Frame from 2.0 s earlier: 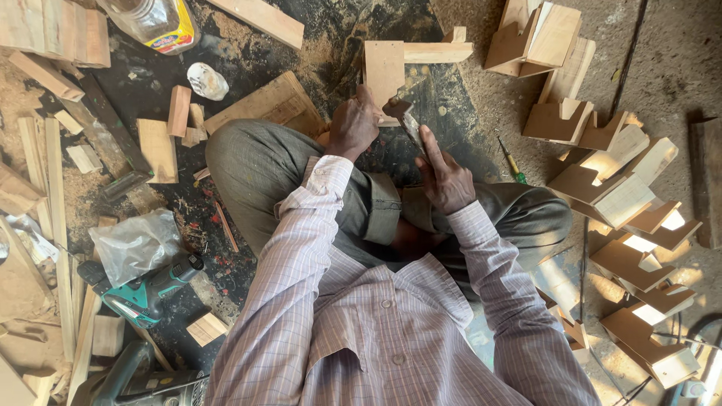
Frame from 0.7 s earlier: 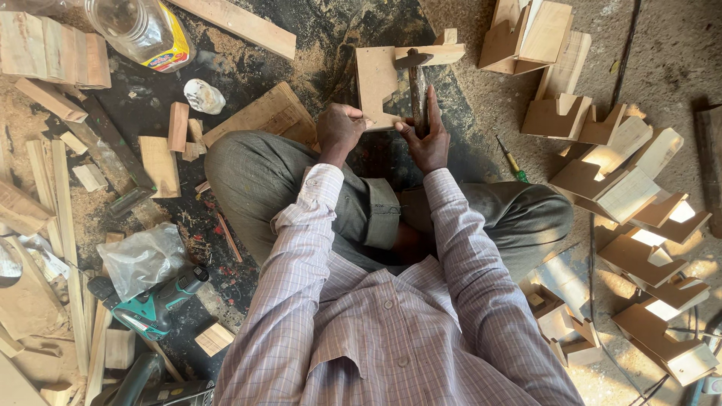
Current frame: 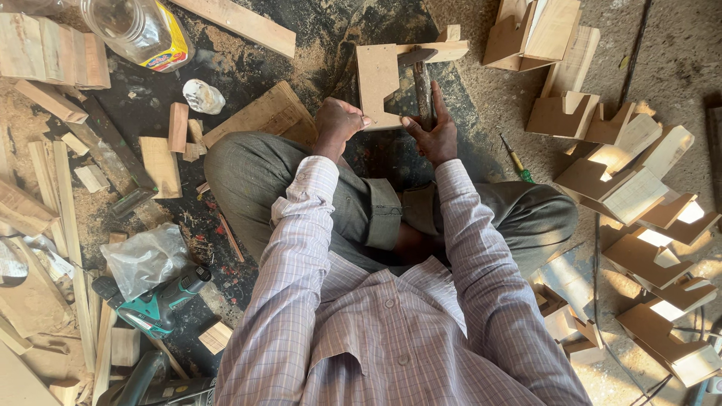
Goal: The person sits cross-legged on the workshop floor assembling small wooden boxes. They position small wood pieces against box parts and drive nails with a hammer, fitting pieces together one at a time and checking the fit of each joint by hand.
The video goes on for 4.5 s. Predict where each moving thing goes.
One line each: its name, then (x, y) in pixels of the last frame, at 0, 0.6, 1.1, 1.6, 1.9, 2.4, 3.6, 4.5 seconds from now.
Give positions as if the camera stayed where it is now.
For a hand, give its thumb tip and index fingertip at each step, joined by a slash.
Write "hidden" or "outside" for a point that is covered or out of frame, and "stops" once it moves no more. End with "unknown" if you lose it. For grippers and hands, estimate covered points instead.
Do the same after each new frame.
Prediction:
hammer with wooden handle: (422, 85) (422, 83) (410, 86) (407, 84) (421, 110) (409, 125) (399, 136) (402, 128)
left hand: (371, 120)/(363, 115) (376, 119)/(366, 105) (376, 115)/(365, 109) (379, 99)/(368, 98) stops
right hand: (395, 114)/(437, 69) (389, 118)/(439, 66) (386, 113)/(427, 65) (386, 113)/(421, 66) (419, 137)/(441, 100) (417, 164)/(425, 132) (415, 163)/(419, 134) (417, 159)/(425, 127)

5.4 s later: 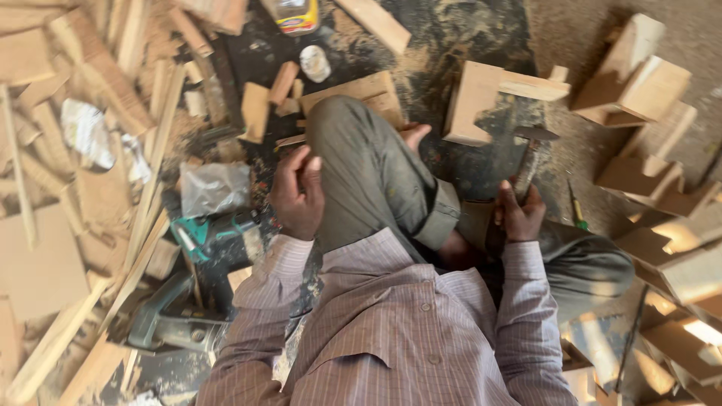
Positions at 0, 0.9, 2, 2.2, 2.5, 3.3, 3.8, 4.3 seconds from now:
hammer with wooden handle: (528, 161) (534, 151) (522, 166) (521, 166) (517, 166) (512, 165) (501, 165) (498, 160)
left hand: (314, 161)/(303, 149) (269, 203)/(266, 199) (466, 127)/(471, 123) (463, 135)/(470, 125) (455, 134)/(461, 124) (457, 139)/(459, 127) (462, 145)/(461, 132) (462, 144)/(461, 133)
right hand: (504, 184)/(508, 184) (511, 176)/(515, 176) (497, 188)/(502, 185) (495, 190)/(499, 188) (493, 190)/(496, 187) (499, 189)/(493, 188) (488, 196)/(516, 171) (486, 194)/(511, 168)

